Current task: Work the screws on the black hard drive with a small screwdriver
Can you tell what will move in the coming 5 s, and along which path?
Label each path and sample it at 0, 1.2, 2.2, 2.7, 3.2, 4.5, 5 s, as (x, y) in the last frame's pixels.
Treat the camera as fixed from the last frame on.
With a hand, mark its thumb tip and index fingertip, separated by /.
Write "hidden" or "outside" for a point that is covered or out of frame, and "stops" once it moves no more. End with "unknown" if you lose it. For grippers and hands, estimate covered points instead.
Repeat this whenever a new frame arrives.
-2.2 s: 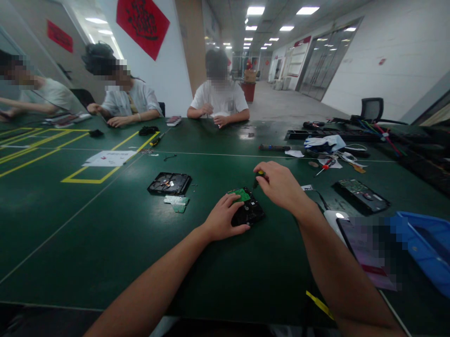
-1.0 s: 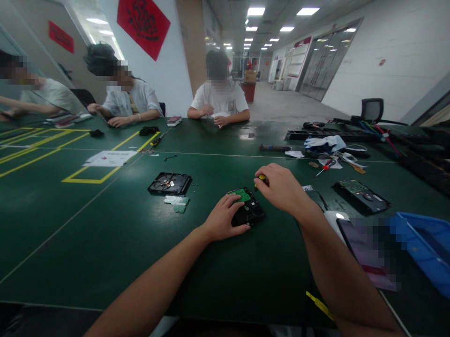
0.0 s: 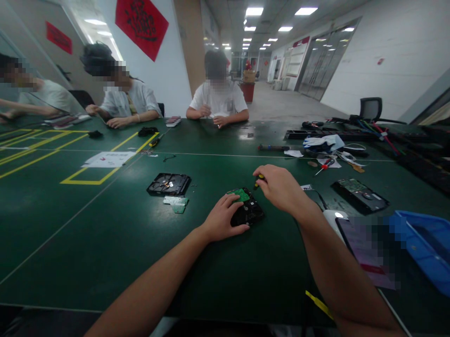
right hand: (260, 180)/(253, 177) (261, 175)/(255, 173) (255, 177)/(260, 175) stops

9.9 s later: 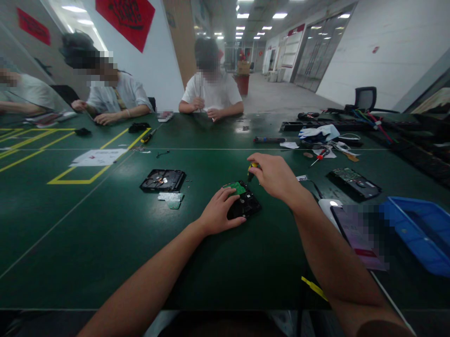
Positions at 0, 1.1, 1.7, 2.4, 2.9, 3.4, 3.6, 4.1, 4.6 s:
right hand: (252, 167)/(246, 163) (253, 166)/(247, 167) (259, 166)/(250, 162) (253, 168)/(244, 165) (254, 169)/(244, 169) (248, 170)/(251, 169) (252, 171)/(245, 168) (253, 169)/(248, 166) (247, 169)/(253, 169)

